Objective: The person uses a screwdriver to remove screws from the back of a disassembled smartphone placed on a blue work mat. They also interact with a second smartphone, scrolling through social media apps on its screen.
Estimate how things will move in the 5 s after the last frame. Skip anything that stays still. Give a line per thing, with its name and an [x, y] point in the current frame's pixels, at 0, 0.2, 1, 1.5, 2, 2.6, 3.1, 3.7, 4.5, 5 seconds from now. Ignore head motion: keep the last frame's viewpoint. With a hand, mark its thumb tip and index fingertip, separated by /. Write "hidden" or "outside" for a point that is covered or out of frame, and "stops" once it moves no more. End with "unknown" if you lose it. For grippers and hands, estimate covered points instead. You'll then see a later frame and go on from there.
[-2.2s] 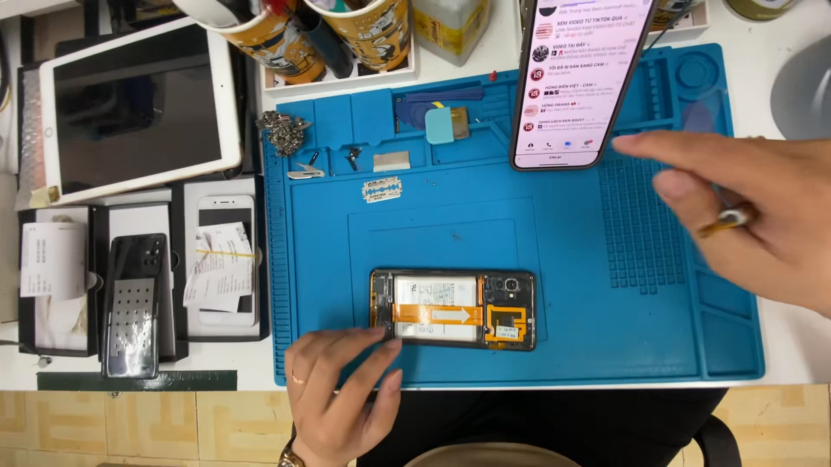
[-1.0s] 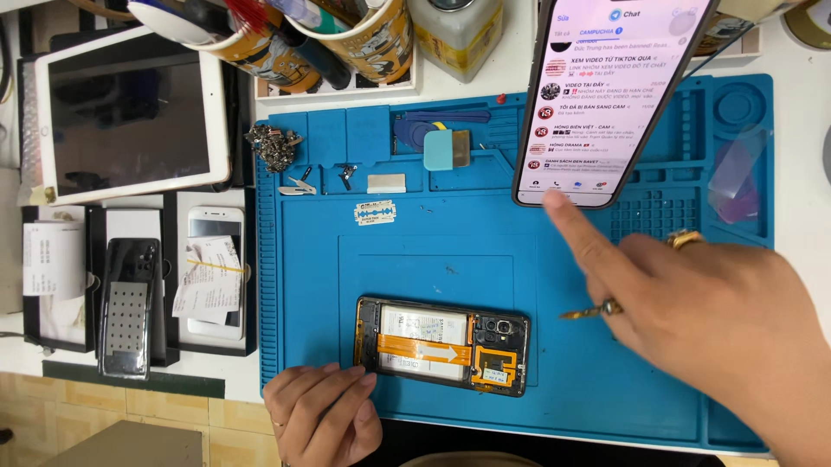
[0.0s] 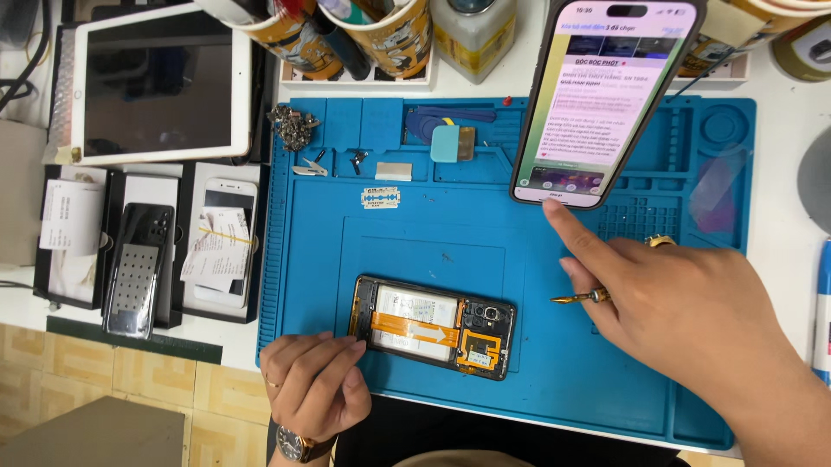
small gold screwdriver: [593, 296] [601, 273] hidden hidden [582, 302] [580, 326] [584, 325] [582, 300] [560, 295] [557, 285]
left hand: [354, 369]/[363, 349] [354, 372]/[365, 352] [438, 299]/[440, 270] [352, 383]/[357, 360] [343, 378]/[357, 357] [330, 432]/[337, 408] [332, 417]/[333, 401] [326, 391]/[333, 383] [343, 390]/[354, 359] [329, 377]/[338, 360]
right hand: [581, 268]/[560, 208] [592, 254]/[572, 177] unknown

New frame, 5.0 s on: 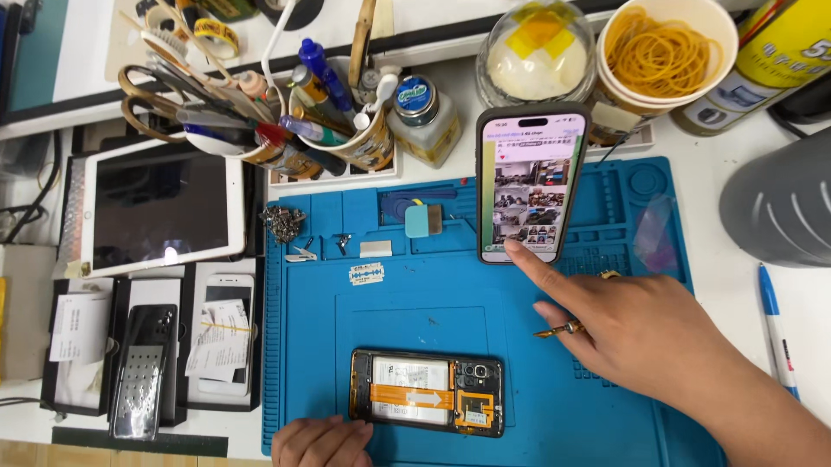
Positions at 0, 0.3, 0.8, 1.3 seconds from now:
small gold screwdriver: [569, 328] [583, 319] stops
right hand: [555, 319]/[517, 247] [566, 316]/[540, 229] [570, 310]/[533, 233] [568, 308]/[533, 232]

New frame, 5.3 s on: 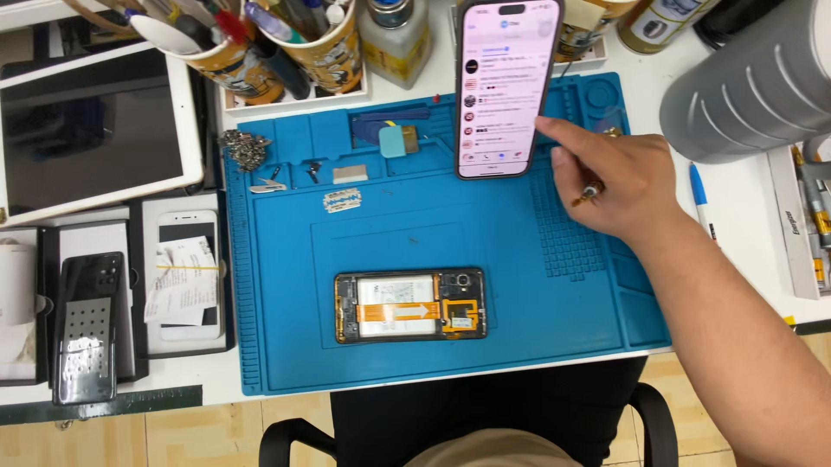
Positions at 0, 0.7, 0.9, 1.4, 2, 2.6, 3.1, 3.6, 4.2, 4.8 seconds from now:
small gold screwdriver: [591, 192] [543, 250] [534, 244] [533, 257] [529, 253] [540, 254] [567, 222] [586, 213] [624, 193] [556, 278]
right hand: [562, 147]/[544, 125] [529, 204]/[499, 191] [540, 197]/[487, 190] [534, 209]/[482, 198] [547, 204]/[483, 191] [541, 224]/[497, 195] [558, 181]/[535, 134] [578, 155]/[556, 120] [607, 155]/[618, 86] [539, 297]/[528, 232]

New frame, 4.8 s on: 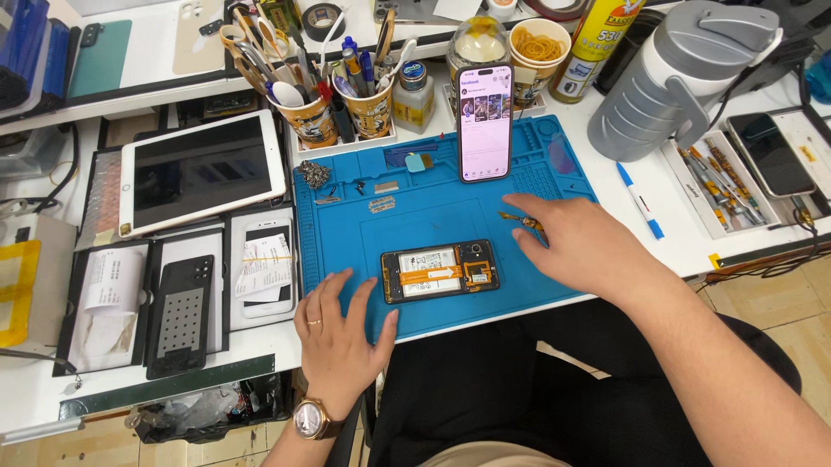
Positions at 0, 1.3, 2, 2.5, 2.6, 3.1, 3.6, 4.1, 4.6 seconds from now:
small gold screwdriver: [528, 222] [524, 234] [510, 208] [515, 207] [518, 210] [517, 283] [521, 231] [516, 207] [518, 207]
left hand: [392, 311]/[373, 282] [371, 346]/[365, 338] [366, 349]/[360, 339] [371, 318]/[352, 307] [366, 318]/[353, 310] [355, 343]/[345, 335] [366, 316]/[357, 305] [369, 309]/[366, 298] [365, 308]/[362, 298]
right hand: [519, 232]/[505, 198] [526, 234]/[515, 222] [506, 190]/[510, 192] [517, 180]/[497, 173] [518, 184]/[497, 179] [517, 281]/[492, 249] [516, 218]/[502, 208] [520, 196]/[496, 169] [522, 198]/[498, 169]

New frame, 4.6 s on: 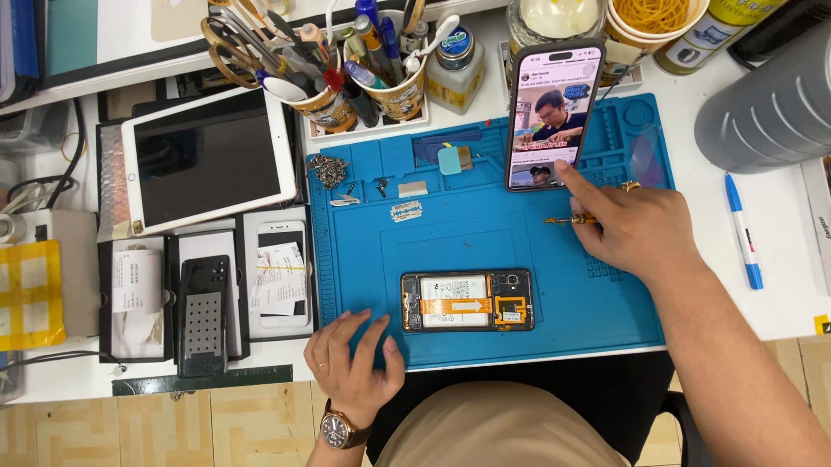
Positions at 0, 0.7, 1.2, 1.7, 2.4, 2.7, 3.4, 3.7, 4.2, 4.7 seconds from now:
small gold screwdriver: [579, 219] [585, 245] [581, 237] [594, 238] [588, 236] [584, 236] [586, 240] [583, 245] [561, 245] [564, 246]
left hand: [387, 338]/[385, 321] [393, 346]/[388, 331] [386, 349]/[383, 335] [380, 355]/[376, 353] [380, 352]/[378, 360] [381, 351]/[379, 358] [381, 353]/[377, 364] [380, 350]/[376, 360] [385, 354]/[374, 372] [383, 350]/[376, 351]
right hand: [586, 204]/[562, 171] [595, 217]/[563, 190] [583, 213]/[561, 183] [596, 211]/[572, 185] [606, 214]/[565, 183] [598, 218]/[561, 188] [598, 218]/[560, 196] [595, 222]/[557, 198] [563, 229]/[532, 197] [571, 234]/[535, 196]

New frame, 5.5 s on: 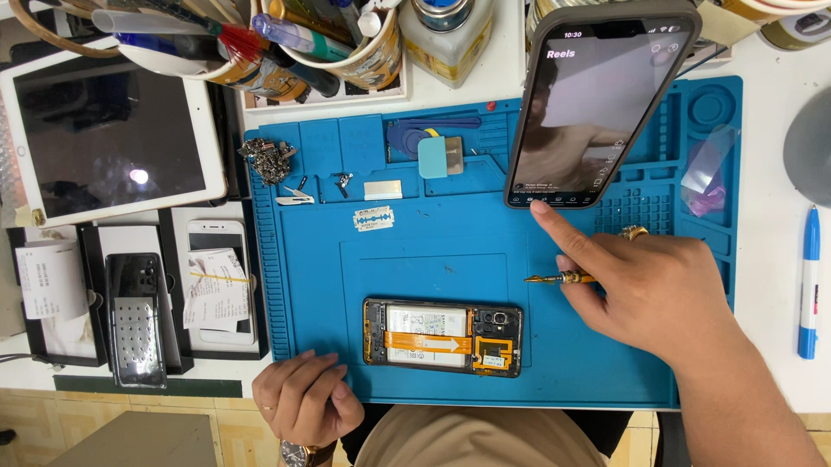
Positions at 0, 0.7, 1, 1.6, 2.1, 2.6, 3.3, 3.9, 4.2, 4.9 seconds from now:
small gold screwdriver: [569, 278] [572, 276] [573, 274] [572, 287] outside outside outside [448, 464] [450, 453] outside
left hand: [337, 383]/[342, 369] [339, 384]/[344, 368] [339, 383]/[345, 368] [343, 384]/[350, 374] outside outside outside outside outside/[436, 446] outside
right hand: [580, 252]/[542, 212] [581, 254]/[545, 211] [578, 255]/[544, 214] [565, 293]/[541, 257] outside outside outside/[448, 464] [466, 461]/[445, 454] [493, 456]/[476, 412] outside

